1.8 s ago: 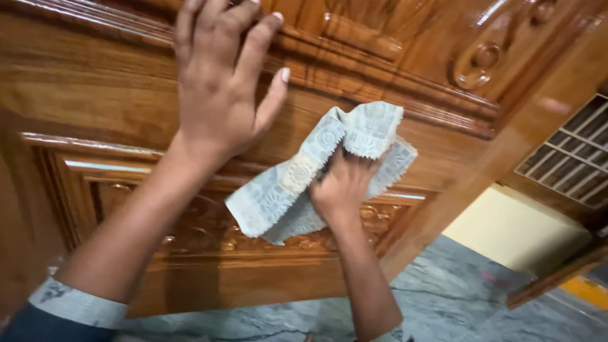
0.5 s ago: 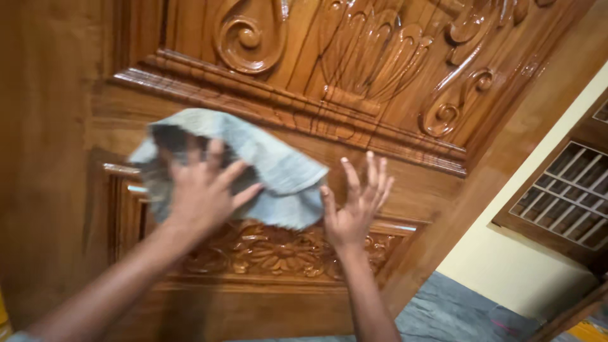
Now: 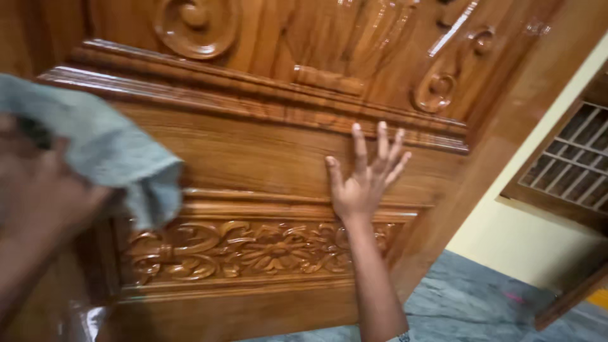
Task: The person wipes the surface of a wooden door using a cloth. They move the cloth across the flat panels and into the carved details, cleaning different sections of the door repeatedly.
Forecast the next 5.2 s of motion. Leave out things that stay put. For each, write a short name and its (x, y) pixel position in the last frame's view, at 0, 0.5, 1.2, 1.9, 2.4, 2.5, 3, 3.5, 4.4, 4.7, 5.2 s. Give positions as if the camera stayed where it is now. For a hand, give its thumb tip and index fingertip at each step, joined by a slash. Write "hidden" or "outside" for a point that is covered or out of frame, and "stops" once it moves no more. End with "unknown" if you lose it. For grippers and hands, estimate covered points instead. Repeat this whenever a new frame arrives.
pale blue patterned cloth: (90, 152) (131, 154) (258, 164) (264, 173) (309, 174) (324, 176) (347, 172) (374, 170) (391, 164) (433, 176) (465, 175)
left hand: (114, 186)/(112, 151) (176, 171)/(162, 137) (302, 193)/(291, 157) (279, 201)/(289, 164) (309, 183)/(315, 142) (321, 190)/(331, 150) (334, 183)/(342, 147) (324, 173)/(326, 131) (304, 161)/(302, 131) (300, 158)/(299, 134) (305, 160)/(297, 136)
right hand: (327, 157)/(356, 126) (327, 160)/(353, 131) (336, 158)/(345, 131) (267, 205)/(270, 173) (317, 165)/(337, 147) (336, 163)/(358, 148) (361, 168)/(396, 158) (374, 157)/(415, 139) (416, 145)/(441, 130) (447, 137)/(471, 136) (497, 155)/(483, 144)

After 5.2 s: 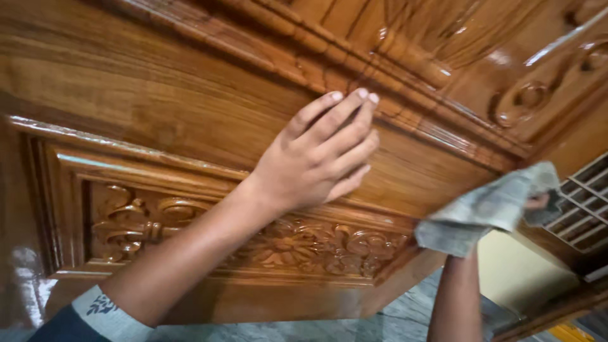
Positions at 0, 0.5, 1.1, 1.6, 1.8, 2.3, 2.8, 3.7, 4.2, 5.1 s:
pale blue patterned cloth: (489, 209) (441, 230) (380, 245) (341, 227) (311, 218) (157, 194) (147, 227) (303, 253) (324, 256) (344, 269)
left hand: (367, 166)/(368, 131) (373, 180)/(363, 140) (370, 183)/(365, 141) (376, 196)/(363, 147) (286, 183)/(282, 136) (76, 200)/(49, 151) (83, 171)/(66, 158) (293, 273)/(276, 245) (264, 265)/(274, 243) (296, 266)/(302, 248)
right hand: (533, 200)/(522, 184) (413, 209)/(426, 202) (381, 223)/(401, 219) (314, 206)/(343, 199) (277, 198)/(314, 184) (139, 179)/(189, 153) (148, 235)/(157, 198) (316, 265)/(323, 255) (344, 270)/(354, 256) (349, 272)/(387, 266)

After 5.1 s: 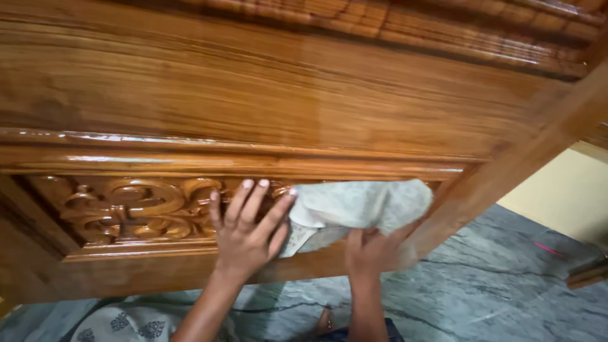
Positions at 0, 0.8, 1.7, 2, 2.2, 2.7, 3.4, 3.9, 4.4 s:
pale blue patterned cloth: (351, 211) (349, 214) (335, 217) (331, 216) (355, 212) (348, 216) (363, 230) (342, 218) (302, 212)
left hand: (288, 216)/(290, 196) (287, 215)/(287, 195) (286, 218)/(284, 196) (285, 218)/(283, 196) (284, 217)/(286, 195) (285, 215)/(284, 194) (282, 215)/(281, 194) (288, 237)/(277, 211) (278, 256)/(259, 219)
right hand: (357, 214)/(405, 202) (341, 219)/(364, 194) (324, 222)/(357, 200) (323, 225)/(356, 199) (352, 216)/(389, 199) (322, 224)/(358, 196) (324, 227)/(351, 215) (299, 227)/(332, 206) (299, 222)/(319, 193)

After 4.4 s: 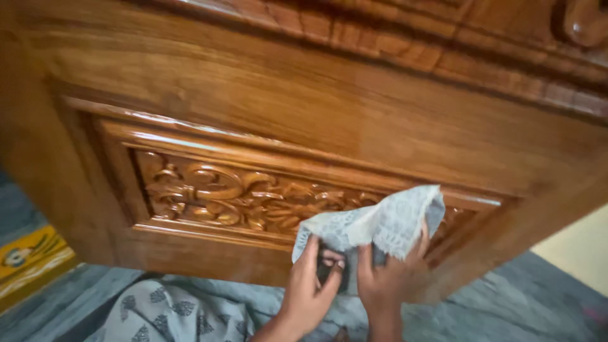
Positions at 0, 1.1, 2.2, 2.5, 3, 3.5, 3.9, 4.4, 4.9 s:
pale blue patterned cloth: (369, 231) (177, 186) (299, 192) (283, 186) (158, 156) (189, 149) (273, 154) (301, 152) (135, 103)
left hand: (339, 267)/(327, 229) (185, 190)/(147, 167) (321, 190)/(310, 164) (305, 183)/(301, 155) (189, 140)/(151, 112) (208, 135)/(147, 130) (241, 152)/(249, 114) (332, 152)/(332, 118) (132, 79)/(122, 37)
right hand: (363, 240)/(387, 216) (358, 232)/(361, 212) (406, 229)/(412, 213) (410, 230)/(415, 215) (414, 232)/(416, 217) (412, 231)/(416, 215) (424, 227)/(427, 212) (412, 228)/(416, 212) (384, 223)/(387, 208)

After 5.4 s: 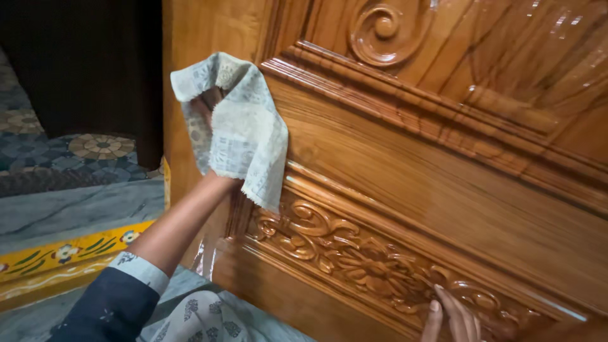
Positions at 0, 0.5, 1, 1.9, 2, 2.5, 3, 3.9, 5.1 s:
pale blue patterned cloth: (233, 125) (204, 93) (271, 89) (517, 112) (544, 133) outside outside outside outside
left hand: (251, 111)/(237, 88) (232, 90)/(221, 69) (306, 92)/(305, 70) (539, 132)/(577, 93) (568, 146)/outside outside outside outside (527, 55)/outside
right hand: (436, 299)/(438, 288) (432, 299)/(433, 285) (464, 308)/(469, 294) (515, 321)/(520, 307) (517, 322)/(522, 307) (532, 326)/(540, 311) (530, 327)/(538, 312) (506, 320)/(513, 304) (557, 70)/outside

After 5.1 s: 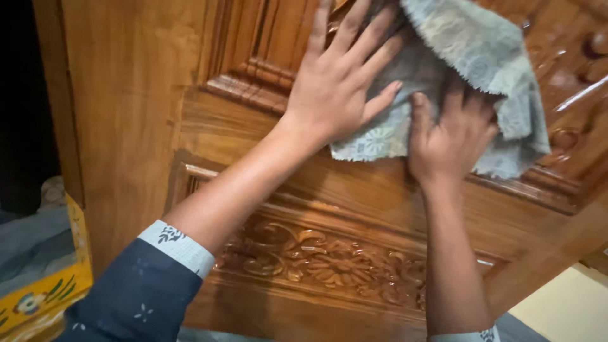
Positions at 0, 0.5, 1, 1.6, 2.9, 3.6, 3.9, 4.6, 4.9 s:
pale blue patterned cloth: (451, 87) (393, 144) (356, 188) (287, 124) (321, 173) (327, 214) (367, 210) (385, 240) (407, 230)
left hand: (395, 84)/(394, 36) (352, 143)/(345, 106) (319, 186)/(314, 154) (247, 116)/(231, 74) (283, 179)/(278, 145) (299, 220)/(280, 190) (339, 211)/(342, 191) (372, 249)/(370, 222) (391, 237)/(383, 211)
right hand: (416, 96)/(457, 71) (370, 168)/(405, 153) (336, 210)/(366, 193) (294, 150)/(315, 119) (319, 192)/(354, 165) (343, 243)/(362, 220) (374, 224)/(394, 207) (402, 258)/(417, 243) (422, 243)/(437, 233)

